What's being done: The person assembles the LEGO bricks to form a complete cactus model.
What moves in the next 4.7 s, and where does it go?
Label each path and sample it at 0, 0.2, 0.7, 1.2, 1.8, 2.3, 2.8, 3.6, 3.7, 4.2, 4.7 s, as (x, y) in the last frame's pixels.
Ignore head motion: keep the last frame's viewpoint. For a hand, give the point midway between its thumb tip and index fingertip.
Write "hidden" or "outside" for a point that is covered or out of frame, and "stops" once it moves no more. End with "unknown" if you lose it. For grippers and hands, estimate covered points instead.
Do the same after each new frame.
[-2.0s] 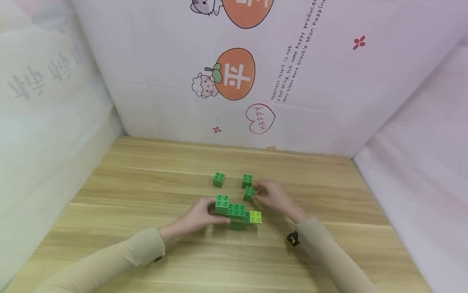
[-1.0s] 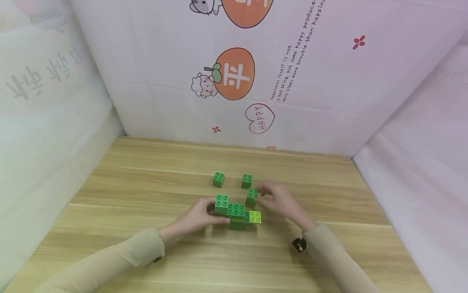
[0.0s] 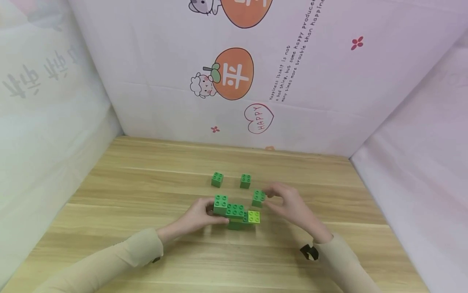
green 2x2 LEGO brick: (258, 198) (260, 200) (262, 202) (264, 205) (263, 208) (262, 211) stops
right hand: (267, 198) (268, 199) (271, 202) (273, 205) (273, 208) (272, 211) (269, 211) stops

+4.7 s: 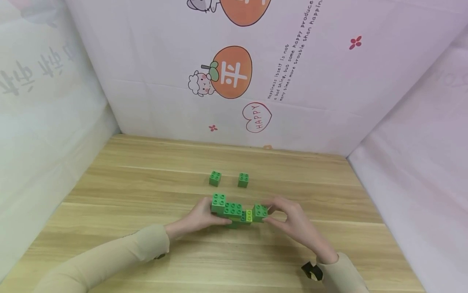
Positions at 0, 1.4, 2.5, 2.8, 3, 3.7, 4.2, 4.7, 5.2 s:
left hand: (237, 216) (237, 215) (237, 215) (237, 215) (237, 215) (231, 213) (229, 211) (225, 212) (224, 211)
right hand: (266, 213) (266, 212) (267, 212) (268, 212) (269, 210) (262, 192) (256, 184) (254, 180) (250, 179)

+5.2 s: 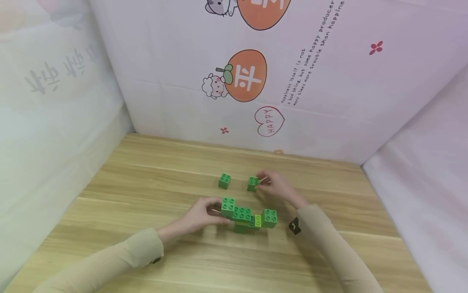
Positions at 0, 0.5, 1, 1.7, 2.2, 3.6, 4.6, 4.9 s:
green 2x2 LEGO brick: (253, 184) (254, 185) (255, 185) (256, 186) (255, 192) (249, 208) stops
right hand: (261, 183) (261, 184) (262, 184) (265, 185) (265, 191) (258, 208) (255, 212) (255, 211)

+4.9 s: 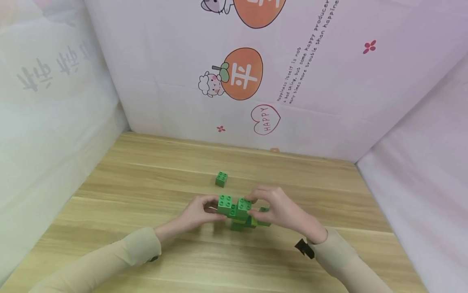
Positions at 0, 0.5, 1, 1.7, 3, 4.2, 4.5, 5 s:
left hand: (231, 212) (231, 212) (232, 212) (231, 213) (223, 210) stops
right hand: (252, 209) (251, 209) (252, 209) (255, 203) (245, 179) (227, 177) stops

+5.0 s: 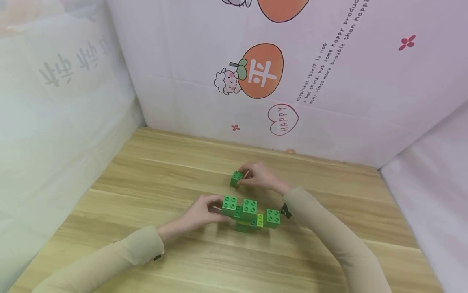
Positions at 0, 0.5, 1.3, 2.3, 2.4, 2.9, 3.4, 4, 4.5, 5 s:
green 2x2 LEGO brick: (236, 178) (246, 177) (256, 180) (259, 193) (257, 195) (255, 201) stops
right hand: (242, 180) (252, 178) (263, 180) (267, 192) (267, 194) (264, 200) (261, 202) stops

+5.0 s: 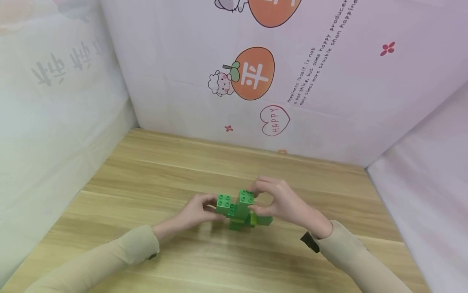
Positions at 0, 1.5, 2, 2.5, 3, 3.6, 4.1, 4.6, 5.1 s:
green LEGO cactus model: (238, 216) (241, 217) (241, 217) (241, 216) (240, 214) (240, 211) (241, 205) (241, 201) (240, 197)
green 2x2 LEGO brick: (264, 220) (265, 216) (266, 215) (266, 215) (265, 214) (265, 211) (264, 204) (263, 199) (262, 195)
green 2x2 LEGO brick: (242, 210) (243, 212) (244, 211) (243, 210) (242, 207) (243, 202) (243, 193) (244, 186) (242, 182)
green 2x2 LEGO brick: (246, 199) (246, 200) (246, 200) (246, 199) (246, 194) (246, 188) (246, 178) (247, 171) (245, 169)
left hand: (230, 212) (230, 214) (227, 210) (228, 208) (229, 204) (229, 201) (230, 193) (231, 186) (229, 183)
right hand: (253, 201) (271, 213) (274, 215) (274, 215) (273, 214) (274, 208) (273, 200) (272, 194) (270, 190)

